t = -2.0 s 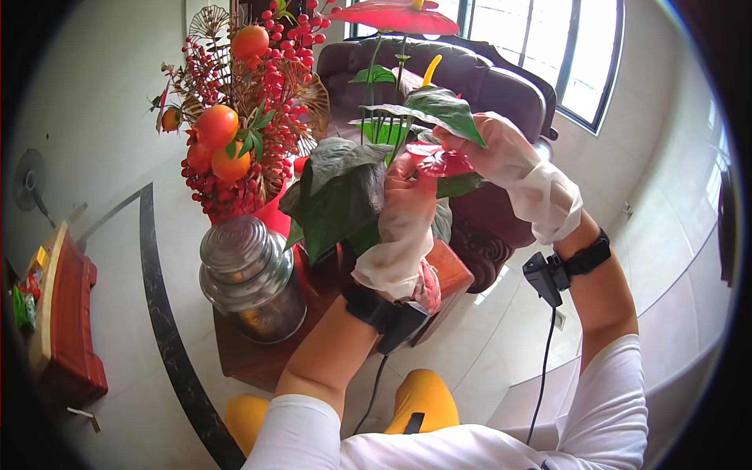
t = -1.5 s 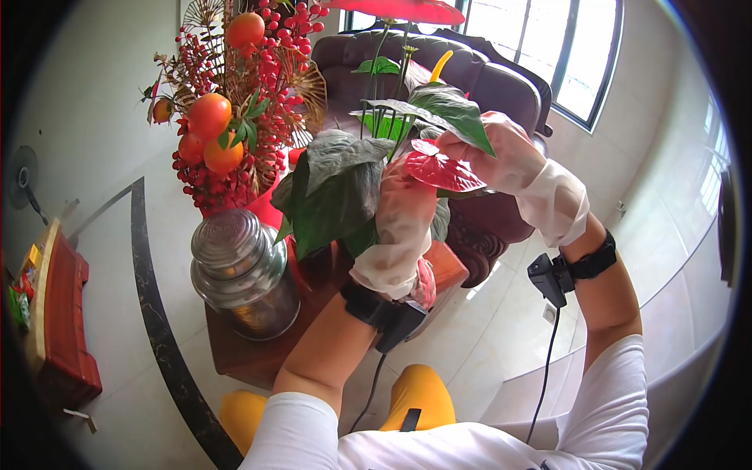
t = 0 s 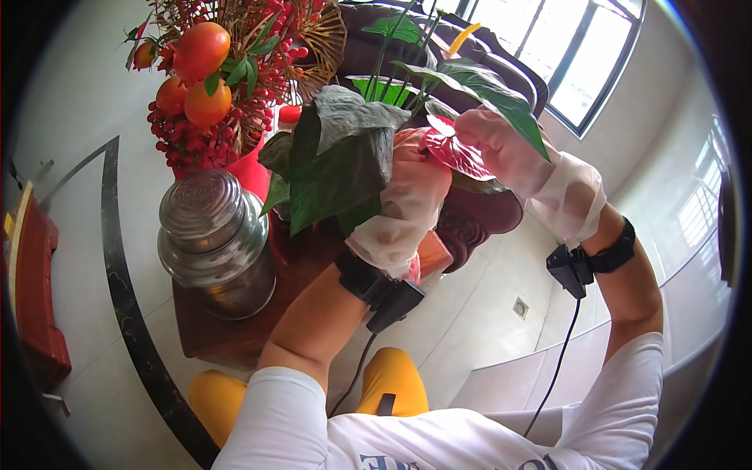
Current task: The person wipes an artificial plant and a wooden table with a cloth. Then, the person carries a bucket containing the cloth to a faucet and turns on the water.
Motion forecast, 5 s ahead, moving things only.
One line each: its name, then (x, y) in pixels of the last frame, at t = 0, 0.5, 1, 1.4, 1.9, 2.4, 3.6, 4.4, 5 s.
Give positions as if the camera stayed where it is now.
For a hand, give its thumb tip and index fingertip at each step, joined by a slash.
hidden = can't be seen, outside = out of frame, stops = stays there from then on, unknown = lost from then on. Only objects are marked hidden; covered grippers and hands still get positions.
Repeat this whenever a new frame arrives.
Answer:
pink and grey striped cloth: (414, 270) (414, 270) (414, 270) (414, 270) (414, 270) (414, 270) (414, 270) (407, 233) (414, 215)
artificial anthurium plant in black pot: (370, 141) (367, 140) (367, 139) (367, 139) (368, 139) (371, 136) (361, 155) stops
yellow artificial flower spike: hidden hidden hidden hidden hidden (456, 114) (462, 89) stops
left hand: (446, 149)/(454, 146) (440, 144)/(446, 139) (436, 141)/(443, 130) (436, 140)/(444, 131) (430, 147)/(437, 140) (443, 121)/(447, 117) (443, 183)/(417, 150) (336, 299)/(321, 310) (321, 303)/(331, 292)
right hand: (468, 134)/(460, 118) (476, 141)/(450, 131) (483, 134)/(455, 128) (473, 134)/(449, 127) (475, 126)/(449, 126) (464, 126)/(435, 97) (499, 179)/(544, 143) (403, 233)/(406, 208) (393, 210)/(391, 188)

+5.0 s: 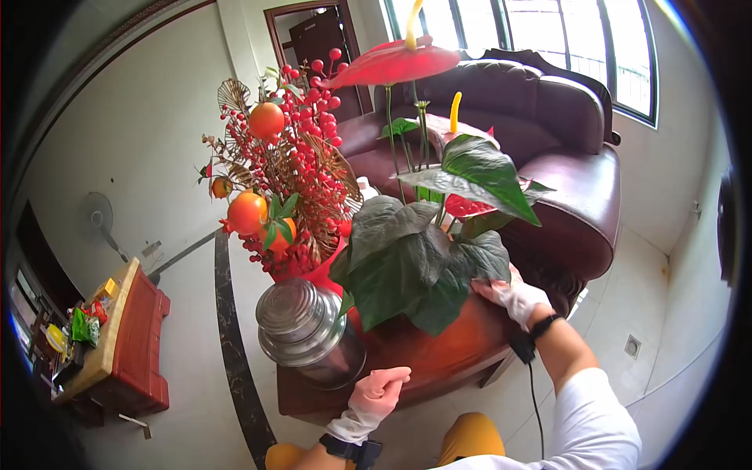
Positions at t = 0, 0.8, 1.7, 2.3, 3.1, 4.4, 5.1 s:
pink and grey striped cloth: (493, 286) (500, 309) (427, 363) (532, 336) (452, 382) hidden hidden
left hand: (399, 378)/(407, 369) (400, 369)/(399, 364) (396, 368)/(395, 362) (405, 370)/(398, 365) (400, 372)/(394, 361) (282, 393)/(277, 384) (281, 386)/(280, 381)
right hand: (474, 284)/(470, 263) (497, 311)/(498, 294) (449, 392)/(439, 380) (521, 342)/(540, 336) (460, 378)/(465, 375) (385, 398)/(384, 395) (340, 415)/(336, 416)

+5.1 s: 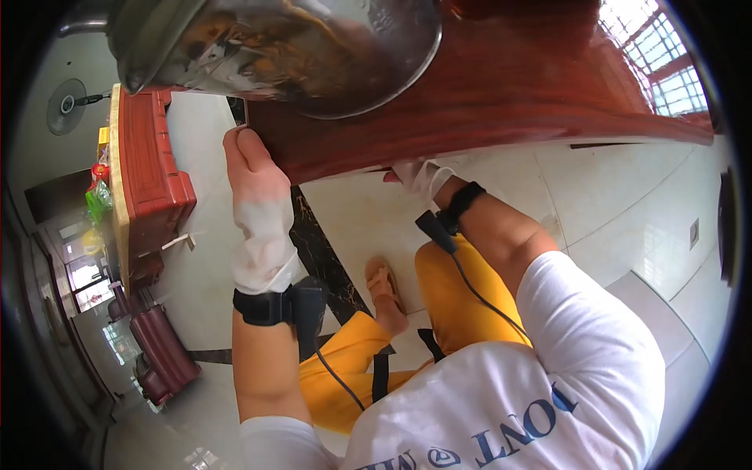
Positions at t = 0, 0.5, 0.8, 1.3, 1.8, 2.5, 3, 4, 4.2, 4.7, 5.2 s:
pink and grey striped cloth: hidden (390, 196) (495, 174) (684, 184) (501, 126) (650, 140) (613, 93) (538, 166) (540, 152) (548, 151) (552, 157)
left hand: (254, 136)/(253, 125) (240, 130)/(250, 125) (242, 130)/(243, 123) (242, 134)/(241, 132) (247, 135)/(249, 131) (240, 136)/(249, 132) (247, 140)/(247, 134) (246, 139)/(248, 138) (236, 136)/(248, 135) (240, 142)/(254, 138) (254, 138)/(249, 128)
right hand: (382, 157)/(377, 157) (399, 132)/(386, 133) (532, 130)/(508, 122) (701, 204)/(692, 165) (429, 163)/(422, 138) (597, 156)/(602, 144) (607, 141)/(622, 126) (546, 147)/(549, 139) (530, 155)/(525, 141) (559, 117)/(558, 117) (542, 122)/(546, 120)

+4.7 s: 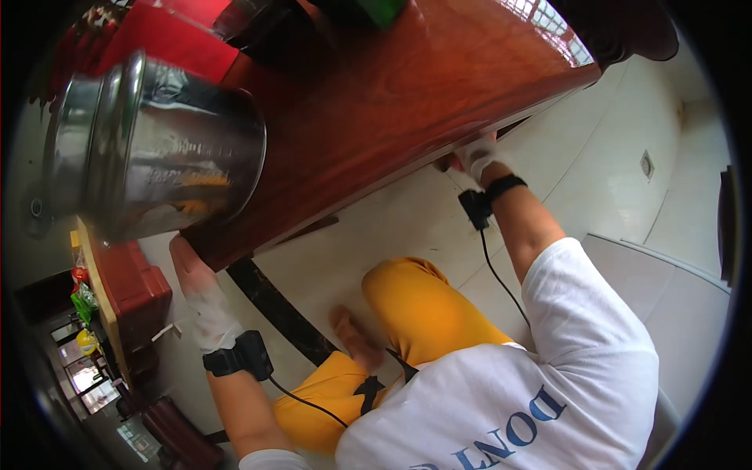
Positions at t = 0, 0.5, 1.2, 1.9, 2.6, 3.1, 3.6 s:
pink and grey striped cloth: (448, 162) (455, 165) (452, 164) (449, 163) (338, 219) (442, 167) (483, 143)
left hand: (186, 241)/(196, 234) (195, 235)/(191, 227) (196, 234)/(202, 228) (197, 239)/(200, 233) (200, 234)/(204, 223) (191, 236)/(207, 225) (193, 238)/(203, 230)
right hand: (447, 128)/(449, 127) (434, 139)/(440, 135) (352, 194)/(348, 195) (448, 141)/(447, 143) (340, 219)/(329, 212) (460, 166)/(447, 148) (508, 132)/(500, 127)

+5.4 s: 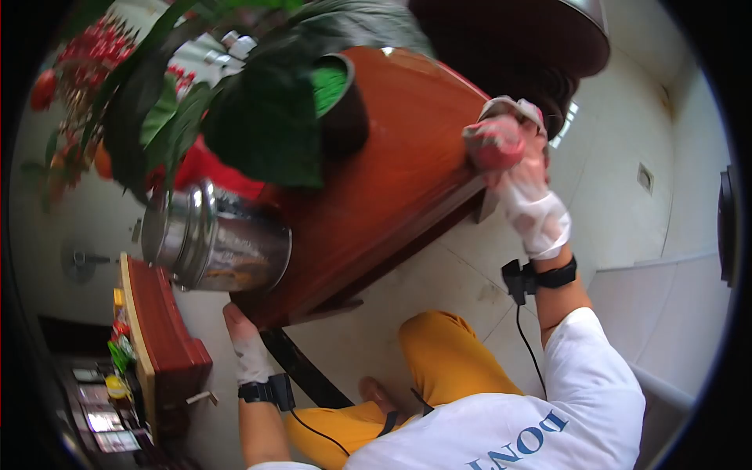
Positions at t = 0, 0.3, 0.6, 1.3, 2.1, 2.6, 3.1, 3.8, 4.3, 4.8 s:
pink and grey striped cloth: (503, 133) (464, 110) (452, 137) (394, 252) (359, 221) (336, 200) (291, 200) (290, 166) (308, 191) (390, 193)
artificial anthurium plant in black pot: (259, 106) (259, 106) (259, 106) (259, 106) (250, 169) (185, 54) (173, 56) (155, 164) stops
red-brown wooden side table: (376, 188) (355, 211) (355, 209) (305, 202) (281, 220) stops
left hand: (235, 305)/(238, 306) (230, 304)/(236, 301) (218, 310)/(221, 303) (154, 289)/(141, 277) (213, 186)/(212, 166) (230, 140)/(224, 111) (217, 93)/(229, 73) (214, 133)/(196, 142) (269, 213)/(273, 168) (337, 246)/(315, 172)
right hand: (493, 152)/(490, 127) (475, 119)/(451, 96) (430, 124)/(421, 106) (328, 159)/(347, 136) (257, 159)/(268, 140) (258, 89)/(275, 74) (268, 170)/(285, 161) (280, 185)/(282, 141) (306, 260)/(313, 214) (381, 200)/(379, 186)

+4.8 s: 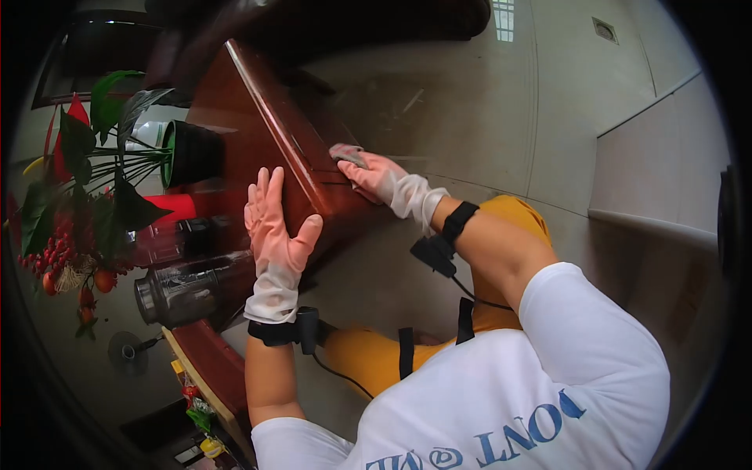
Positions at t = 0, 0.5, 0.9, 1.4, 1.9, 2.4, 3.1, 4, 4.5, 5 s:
pink and grey striped cloth: (348, 156) (340, 237) (319, 228) (341, 170) (331, 147) (323, 128) (331, 136) (353, 251) (385, 221) (380, 256)
left hand: (318, 215)/(276, 167) (302, 293)/(265, 245) (294, 293)/(255, 263) (301, 297)/(259, 264) (300, 296)/(259, 265) (303, 303)/(255, 270) (301, 294)/(257, 263) (303, 292)/(263, 259) stops
right hand: (342, 164)/(338, 155) (333, 249)/(336, 249) (310, 248)/(305, 244) (338, 213)/(320, 201) (344, 282)/(331, 276) (309, 159)/(303, 149) (322, 158)/(313, 148) (372, 263)/(362, 272) (381, 218)/(378, 222) (376, 240)/(379, 248)

